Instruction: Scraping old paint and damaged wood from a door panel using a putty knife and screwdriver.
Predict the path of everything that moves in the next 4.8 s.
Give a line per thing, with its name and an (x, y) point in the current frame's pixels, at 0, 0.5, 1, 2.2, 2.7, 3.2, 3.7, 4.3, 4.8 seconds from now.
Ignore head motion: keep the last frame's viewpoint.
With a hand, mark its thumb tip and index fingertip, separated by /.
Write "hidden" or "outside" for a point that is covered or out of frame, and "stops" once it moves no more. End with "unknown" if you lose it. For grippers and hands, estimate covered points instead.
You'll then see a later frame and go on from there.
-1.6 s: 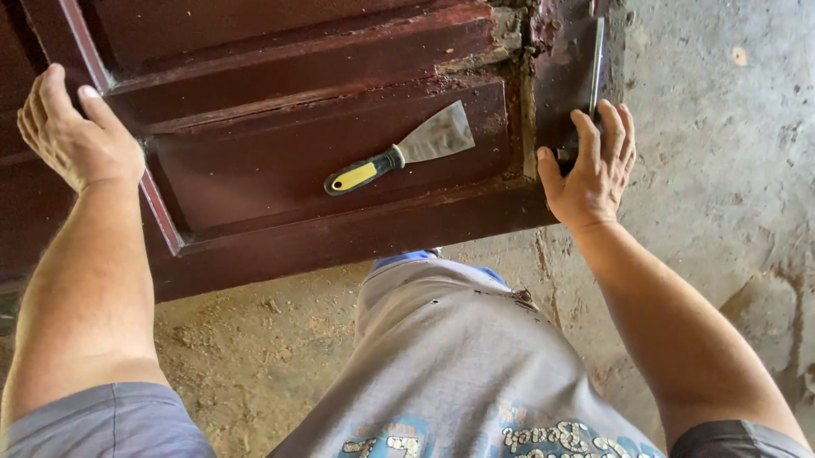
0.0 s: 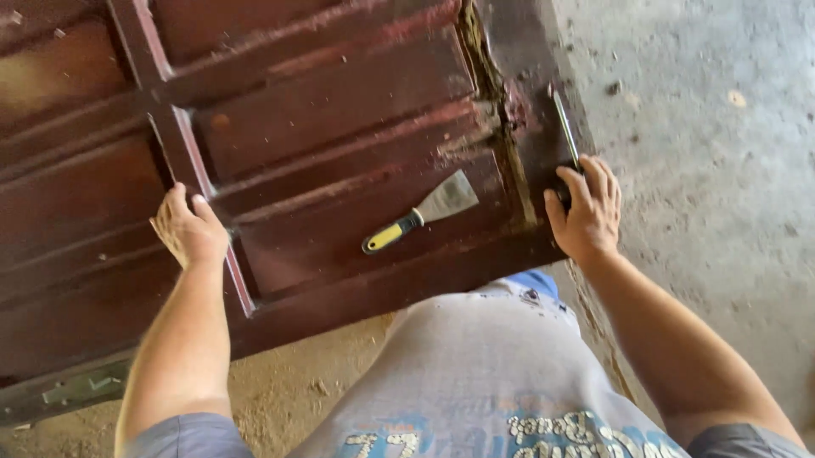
putty knife with yellow and black handle: (418, 216) (415, 213) (430, 188) (502, 130) (510, 163) (521, 168) (572, 174) (583, 128) (577, 70)
screwdriver with black handle: (573, 149) (572, 154) (585, 153) (609, 154) (671, 252) (668, 265) (743, 236) (744, 164) (777, 118)
left hand: (196, 200)/(182, 188) (396, 237)/(381, 203) (427, 209)/(416, 191) (500, 151)/(493, 131) (504, 183)/(498, 159) (516, 186)/(513, 160) (584, 188)/(561, 168) (602, 141)/(574, 123) (604, 82)/(572, 73)
right hand: (549, 193)/(561, 171) (558, 192)/(569, 166) (571, 188)/(586, 160) (629, 164)/(618, 164) (683, 218)/(671, 233) (670, 253)/(668, 267) (744, 231)/(760, 251) (752, 162)/(768, 182) (780, 113)/(813, 116)

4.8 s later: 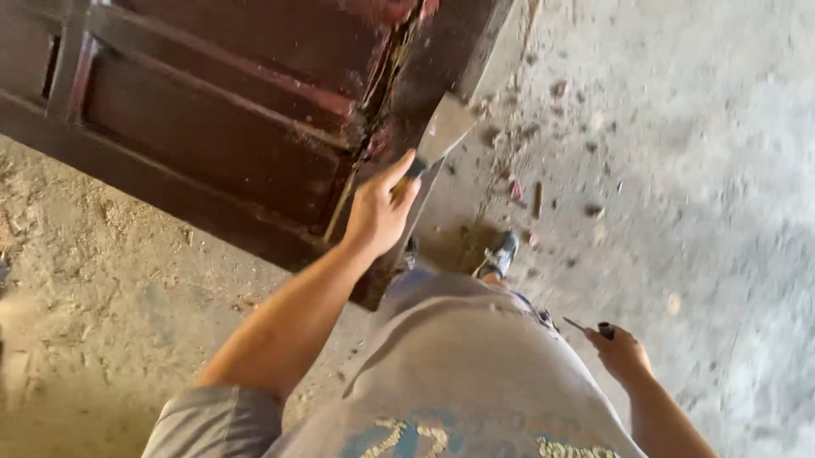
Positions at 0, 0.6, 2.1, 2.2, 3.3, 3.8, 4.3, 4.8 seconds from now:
putty knife with yellow and black handle: (423, 160) (465, 108) outside outside (381, 290) (375, 285) (387, 275) (388, 276)
screwdriver with black handle: (591, 331) (659, 264) (679, 106) (676, 108) (592, 128) (566, 176) stops
left hand: (413, 187)/(410, 159) (462, 135)/(451, 108) outside outside (383, 314)/(377, 316) (370, 308)/(364, 310) (382, 295)/(376, 298) (382, 293)/(378, 297)
right hand: (588, 329)/(602, 350) (645, 270)/(662, 288) (671, 111)/(691, 125) (669, 115)/(688, 128) (583, 146)/(603, 140) (555, 193)/(578, 171) (558, 183)/(577, 166) (558, 184)/(578, 168)

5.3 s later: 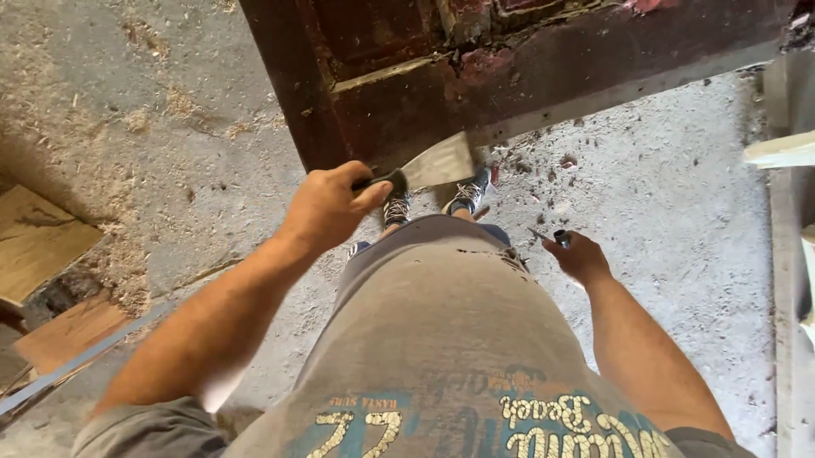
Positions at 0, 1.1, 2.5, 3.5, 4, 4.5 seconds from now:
putty knife with yellow and black handle: (405, 178) (507, 149) (651, 188) (500, 163) (634, 110) (613, 152)
screwdriver with black handle: (554, 239) (587, 233) (637, 239) (495, 187) (600, 168) (555, 172)
left hand: (384, 187)/(374, 181) (494, 158)/(476, 153) (631, 209)/(620, 180) (493, 209)/(482, 194) (622, 177)/(598, 164) (601, 175)/(583, 175)
right hand: (539, 241)/(556, 246) (577, 237)/(586, 244) (634, 246)/(632, 251) (503, 182)/(481, 186) (628, 103)/(624, 113) (625, 149)/(604, 143)

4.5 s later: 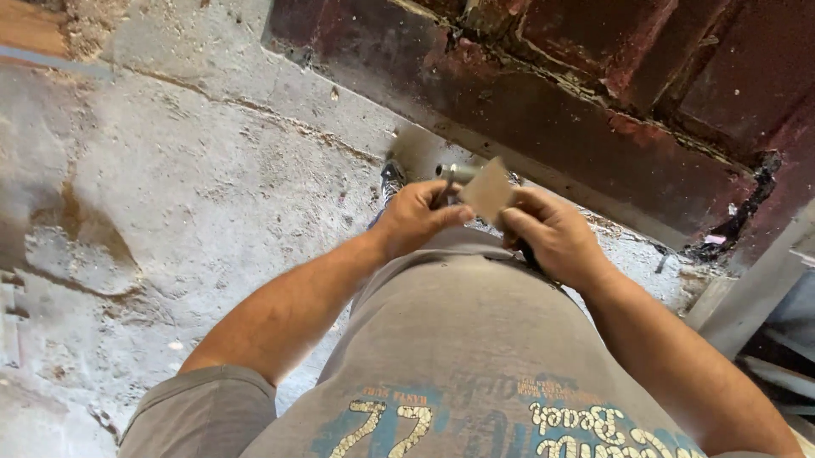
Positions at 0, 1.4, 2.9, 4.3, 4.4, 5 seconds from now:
putty knife with yellow and black handle: (499, 207) (488, 156) (415, 125) (359, 88) (356, 88) (316, 76)
screwdriver with black handle: (447, 186) (331, 212) (273, 207) (244, 204) stops
left hand: (475, 215)/(466, 208) (348, 215)/(357, 229) (289, 209)/(301, 221) (260, 208)/(271, 224) stops
right hand: (507, 212)/(500, 196) (515, 185)/(499, 163) (441, 150)/(422, 126) (386, 117)/(369, 90) (382, 116)/(365, 89) (345, 107)/(319, 78)

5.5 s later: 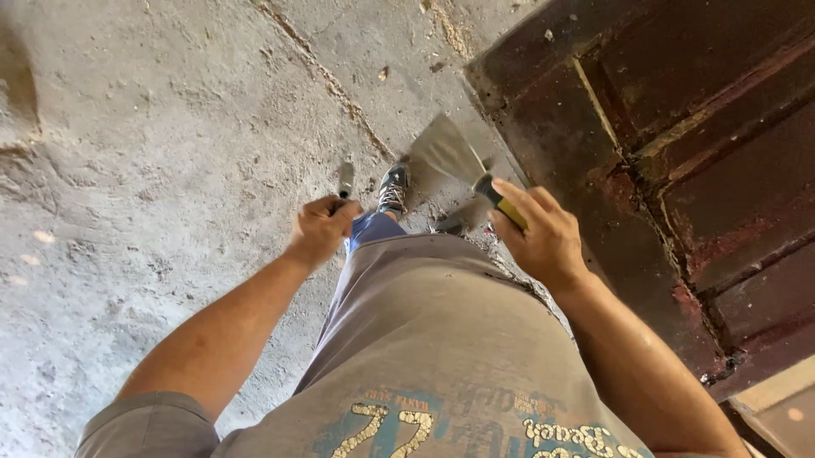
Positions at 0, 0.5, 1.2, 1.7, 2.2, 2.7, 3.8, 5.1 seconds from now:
putty knife with yellow and black handle: (479, 179) (423, 185) (417, 179) (446, 166) (538, 107) (441, 23) outside outside
screwdriver with black handle: (344, 192) (460, 236) (447, 229) (470, 247) (550, 262) (501, 250) (396, 289) (297, 155)
left hand: (359, 204)/(360, 222) (444, 231)/(437, 253) (442, 209)/(422, 239) (484, 197)/(467, 213) (507, 130)/(518, 136) (416, 6)/(439, 6) outside outside
right hand: (493, 211)/(490, 180) (462, 219)/(450, 203) (440, 235)/(438, 217) (462, 261)/(461, 238) (548, 279)/(547, 262) (490, 243)/(493, 245) (395, 276)/(387, 283) (312, 142)/(298, 146)

